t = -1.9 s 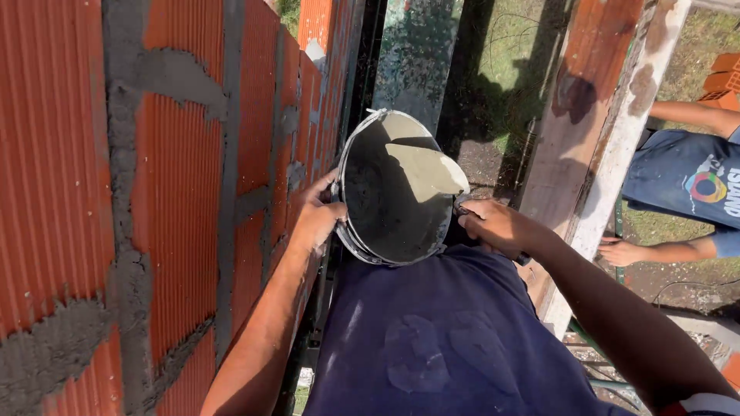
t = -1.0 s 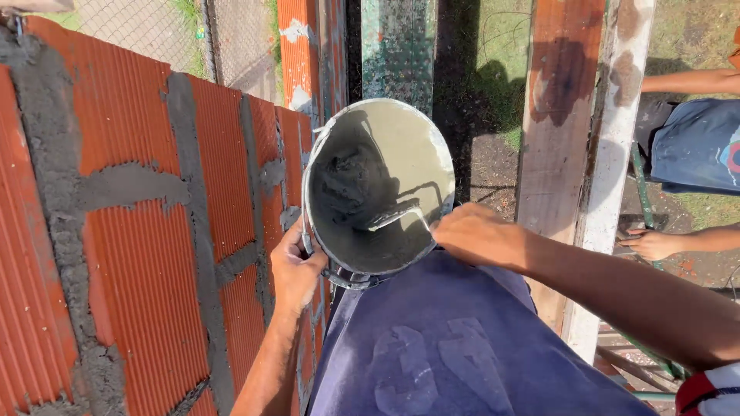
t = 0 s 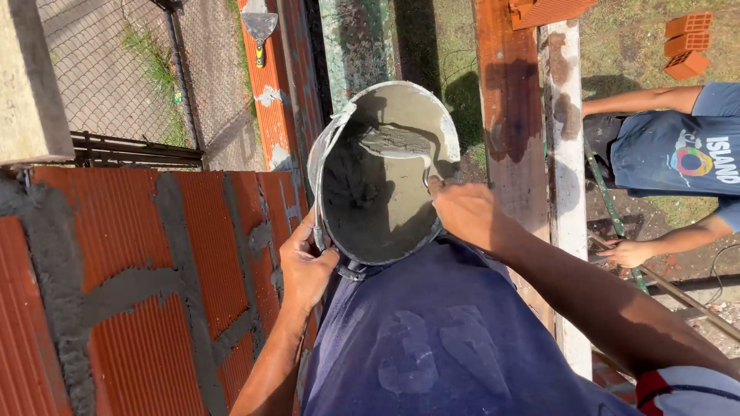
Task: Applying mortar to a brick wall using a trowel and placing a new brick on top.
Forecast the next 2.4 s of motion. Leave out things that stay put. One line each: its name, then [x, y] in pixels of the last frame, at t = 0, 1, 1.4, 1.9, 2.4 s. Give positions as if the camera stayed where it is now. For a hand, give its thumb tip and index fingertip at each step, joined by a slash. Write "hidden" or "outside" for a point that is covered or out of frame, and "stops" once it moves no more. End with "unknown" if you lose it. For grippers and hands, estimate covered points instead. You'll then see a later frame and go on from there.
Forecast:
mortar-stained bucket: [383, 176] [392, 88] [424, 93] [468, 130] [469, 135]
wooden-handled masonry trowel: [402, 147] [408, 133] [435, 136] [462, 176] [431, 183]
left hand: [335, 249]/[323, 202] [339, 144]/[337, 101] [366, 145]/[375, 98] [407, 189]/[421, 137] [399, 204]/[409, 155]
right hand: [441, 214]/[452, 218] [444, 164]/[451, 178] [457, 177]/[462, 181] [487, 214]/[489, 220] [458, 216]/[457, 225]

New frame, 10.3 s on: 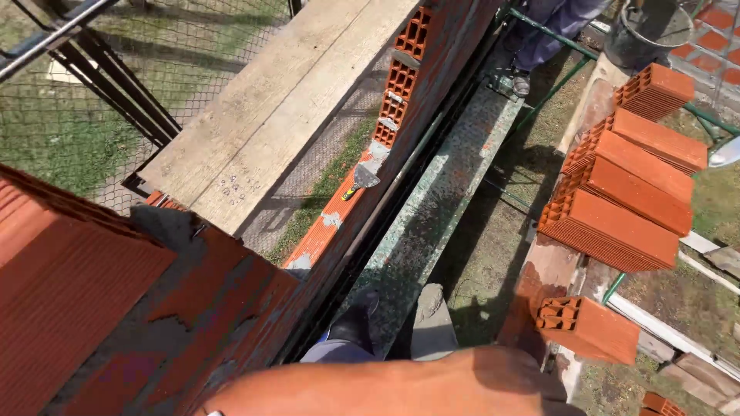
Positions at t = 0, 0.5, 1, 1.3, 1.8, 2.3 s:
wooden-handled masonry trowel: hidden hidden [486, 152] [320, 118] [313, 87] [326, 101]
left hand: outside/[545, 413] [402, 327]/[405, 322] [363, 289]/[367, 287] [347, 297]/[356, 300] [354, 337]/[361, 337] [375, 373]/[382, 373]

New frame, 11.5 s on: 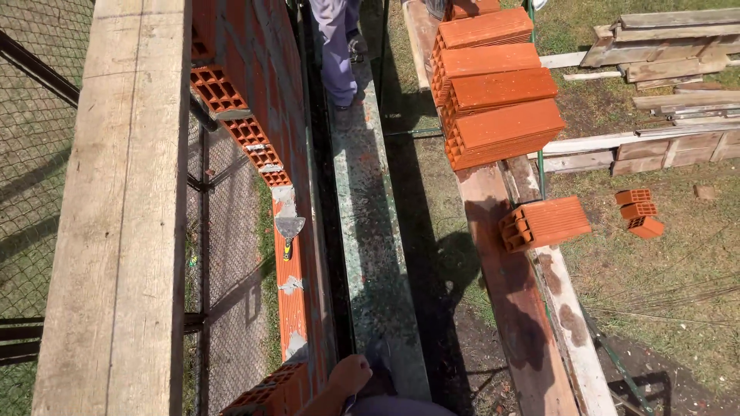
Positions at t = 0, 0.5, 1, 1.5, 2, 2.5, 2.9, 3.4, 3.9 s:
left hand: [371, 371]/[364, 372] [398, 414]/[395, 415] outside outside outside outside outside outside outside

